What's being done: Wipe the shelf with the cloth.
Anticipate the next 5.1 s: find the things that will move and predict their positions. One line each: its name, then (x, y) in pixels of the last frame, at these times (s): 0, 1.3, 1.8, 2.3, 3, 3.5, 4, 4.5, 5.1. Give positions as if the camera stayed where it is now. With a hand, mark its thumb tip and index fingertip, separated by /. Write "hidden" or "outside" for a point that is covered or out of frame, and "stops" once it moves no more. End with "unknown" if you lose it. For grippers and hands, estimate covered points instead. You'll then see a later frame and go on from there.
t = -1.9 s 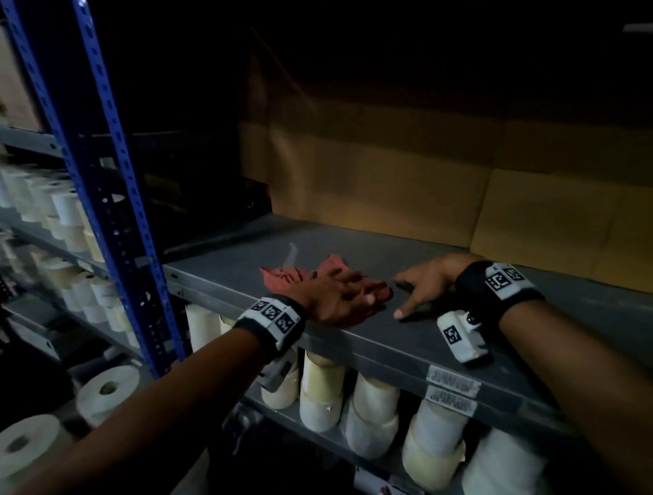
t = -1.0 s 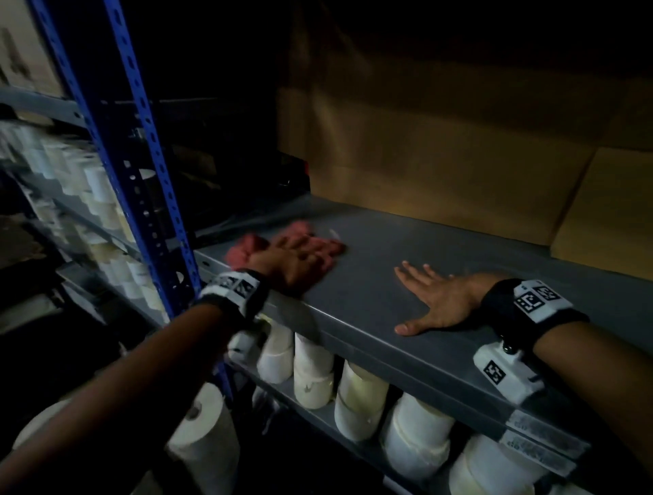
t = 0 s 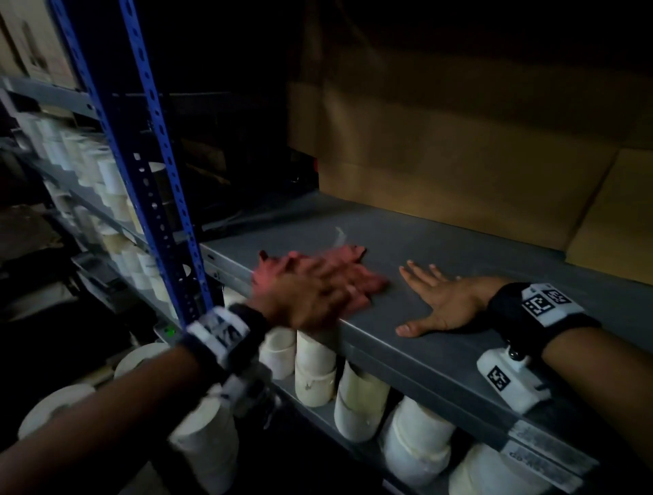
red cloth: (321, 274) (331, 237) (392, 238) (336, 203) (322, 194) (395, 221) (468, 237) (427, 221) (473, 229)
left hand: (352, 299)/(366, 282) (315, 284)/(305, 281) (398, 245)/(391, 259) (358, 208)/(354, 208) (338, 197)/(330, 189) (411, 231)/(426, 223) (481, 258)/(495, 249) (449, 235)/(458, 223) (515, 241)/(508, 233)
right hand: (398, 333)/(404, 270) (401, 333)/(404, 270) (407, 323)/(408, 264) (434, 308)/(435, 256) (435, 310)/(435, 257) (433, 309)/(436, 256) (449, 304)/(460, 264) (566, 331)/(566, 283) (559, 332)/(567, 279)

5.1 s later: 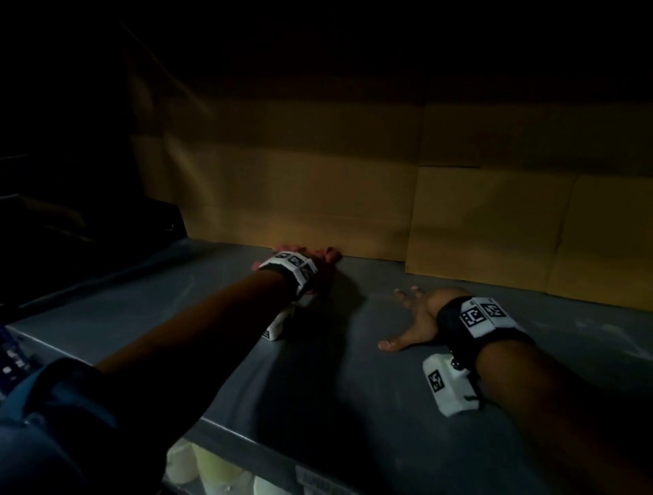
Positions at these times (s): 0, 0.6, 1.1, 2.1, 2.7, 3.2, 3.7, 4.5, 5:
red cloth: (311, 257) (339, 260) (252, 254) (268, 296) (277, 309) (203, 317) (272, 344) (261, 370) (280, 382)
left hand: (344, 264)/(348, 255) (380, 263)/(375, 251) (285, 251)/(280, 259) (293, 312)/(283, 286) (312, 327)/(311, 314) (244, 347)/(224, 309) (323, 369)/(328, 324) (280, 396)/(298, 344) (305, 421)/(324, 365)
right hand: (382, 348)/(401, 291) (383, 346)/(400, 289) (380, 348)/(400, 290) (377, 343)/(399, 288) (378, 341)/(399, 289) (377, 339)/(400, 288) (372, 342)/(399, 294) (328, 406)/(341, 329) (330, 400)/(341, 327)

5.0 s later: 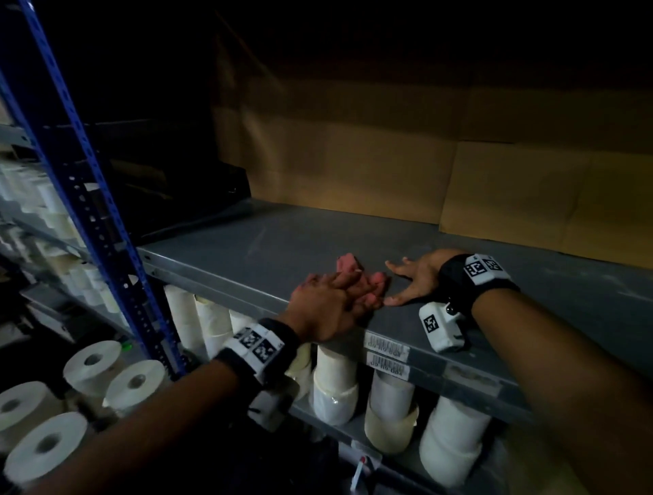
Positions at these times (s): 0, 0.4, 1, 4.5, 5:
red cloth: (354, 282) (304, 266) (221, 238) (457, 250) (451, 275)
left hand: (374, 303)/(384, 274) (335, 280)/(332, 255) (252, 248)/(250, 228) (452, 266)/(454, 263) (456, 288)/(463, 272)
right hand: (385, 303)/(389, 262) (358, 299)/(365, 256) (312, 298)/(314, 254) (461, 291)/(477, 263) (465, 285)/(477, 251)

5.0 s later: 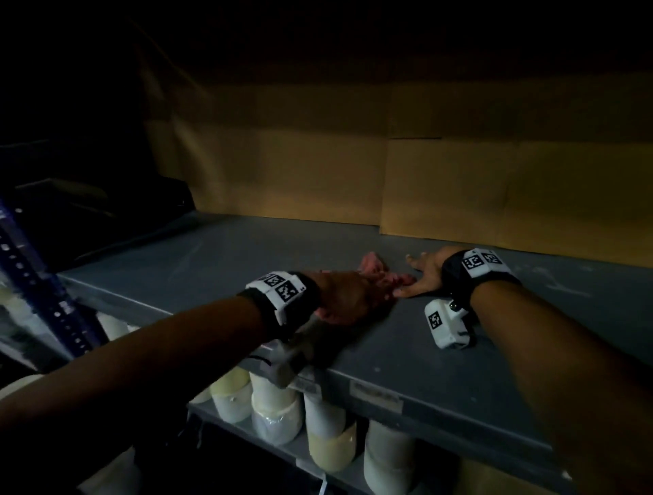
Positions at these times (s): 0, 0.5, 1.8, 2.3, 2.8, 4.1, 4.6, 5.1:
red cloth: (373, 282) (357, 318) (448, 336) (543, 359) (611, 384) (565, 305) (509, 261) (398, 236)
left hand: (376, 295)/(388, 277) (343, 346)/(359, 314) (485, 367)/(467, 333) (575, 410)/(559, 364) outside/(633, 384) (578, 334)/(565, 314) (557, 303)/(541, 294) (422, 258)/(402, 252)
right hand: (392, 290)/(411, 252) (402, 322)/(420, 284) (644, 434)/(607, 351) (632, 420)/(594, 337) (635, 428)/(598, 346) (650, 427)/(598, 339) stops

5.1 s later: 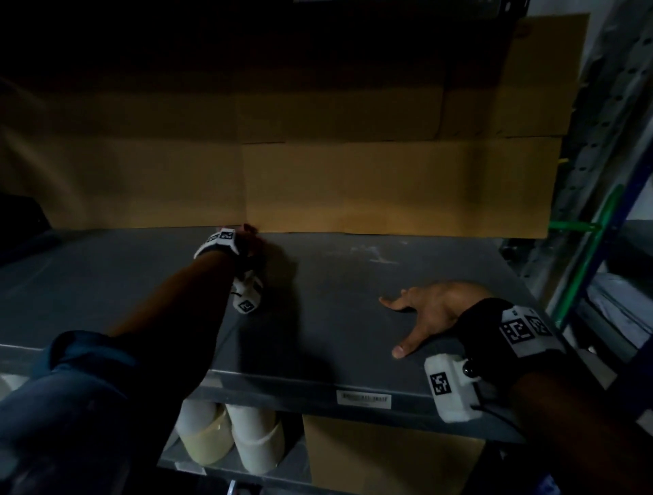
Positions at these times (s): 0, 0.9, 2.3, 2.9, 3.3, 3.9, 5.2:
red cloth: (248, 233) (286, 235) (299, 310) (343, 342) (366, 317) (408, 333) (349, 318)
left hand: (268, 250)/(257, 248) (307, 237)/(293, 243) (363, 345)/(337, 318) (299, 333)/(300, 316) (300, 332)/(303, 309) stops
right hand: (397, 353)/(384, 294) (397, 353)/(384, 294) (391, 350)/(386, 295) (347, 314)/(359, 301) (358, 332)/(348, 307) (403, 361)/(382, 322) (329, 370)/(339, 334)

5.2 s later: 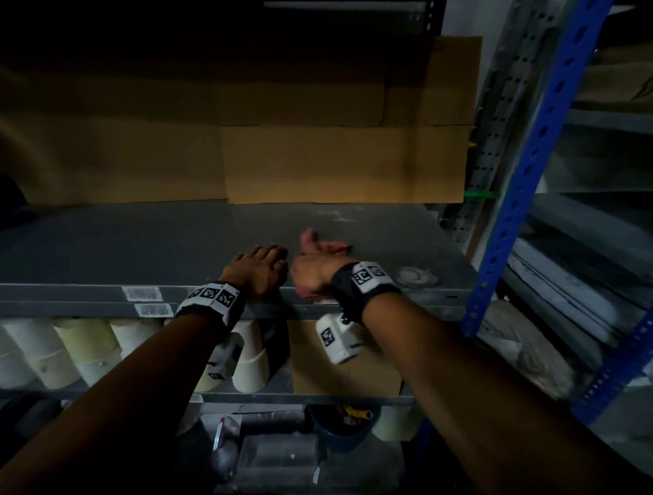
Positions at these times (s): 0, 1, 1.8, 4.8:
red cloth: (319, 253) (302, 245) (306, 233) (424, 243)
left hand: (286, 262)/(284, 248) (283, 261)/(283, 249) (293, 249)/(286, 246) unknown
right hand: (307, 288)/(312, 269) (304, 258)/(291, 240) (305, 232)/(306, 209) (403, 247)/(420, 229)

